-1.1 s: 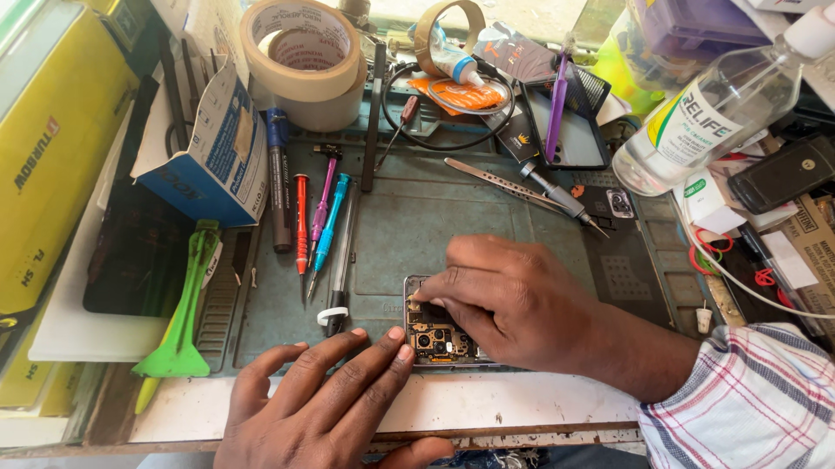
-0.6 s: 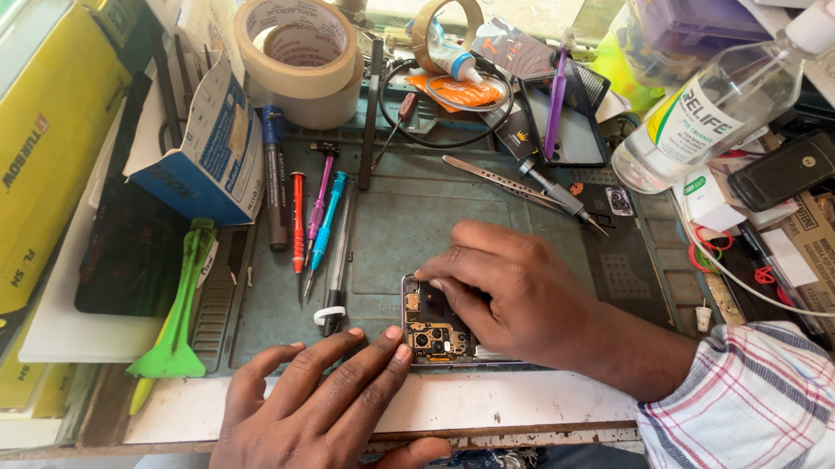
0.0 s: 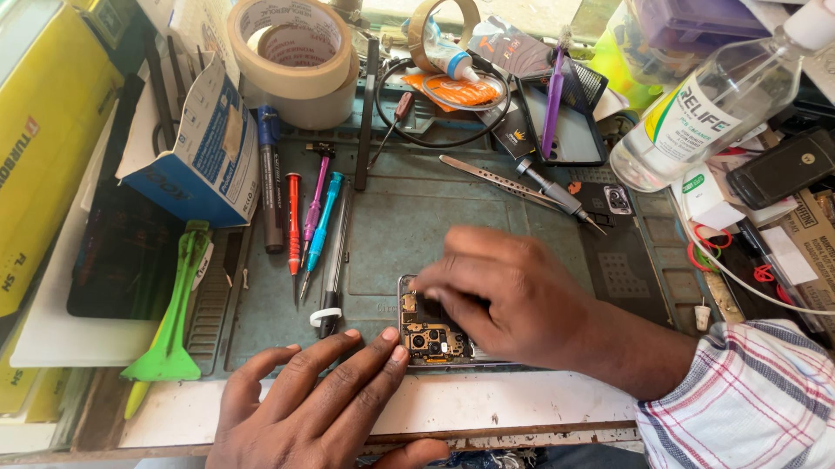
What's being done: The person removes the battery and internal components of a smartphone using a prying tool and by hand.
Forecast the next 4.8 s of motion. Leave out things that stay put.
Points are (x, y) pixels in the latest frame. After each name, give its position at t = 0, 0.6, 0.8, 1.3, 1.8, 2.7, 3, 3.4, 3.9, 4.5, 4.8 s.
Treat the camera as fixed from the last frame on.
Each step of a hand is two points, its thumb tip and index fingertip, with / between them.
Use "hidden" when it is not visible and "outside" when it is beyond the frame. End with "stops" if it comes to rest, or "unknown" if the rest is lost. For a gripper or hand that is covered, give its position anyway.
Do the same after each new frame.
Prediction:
right hand: (438, 294)/(424, 284) (440, 310)/(424, 302) (436, 321)/(423, 313) (438, 321)/(424, 313) (439, 325)/(424, 317) (444, 327)/(425, 316) (441, 321)/(424, 311) (441, 333)/(427, 329) (442, 324)/(425, 316) (454, 279)/(430, 254) (444, 323)/(435, 310)

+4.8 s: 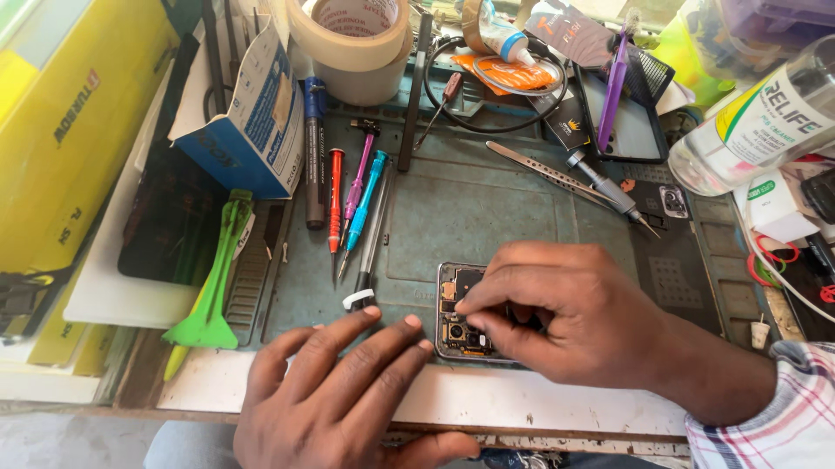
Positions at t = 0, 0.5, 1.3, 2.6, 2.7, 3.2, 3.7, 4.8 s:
left hand: (468, 441)/(415, 344) (469, 449)/(415, 311) (468, 444)/(415, 310) (470, 446)/(416, 313) (470, 445)/(416, 312) (470, 444)/(419, 313) (473, 446)/(421, 319) (473, 446)/(424, 319)
right hand: (479, 322)/(471, 308) (474, 356)/(457, 347) (480, 358)/(461, 350) (474, 343)/(460, 332) (482, 358)/(466, 353) (488, 291)/(479, 283) (473, 281)/(461, 268) (474, 294)/(467, 284)

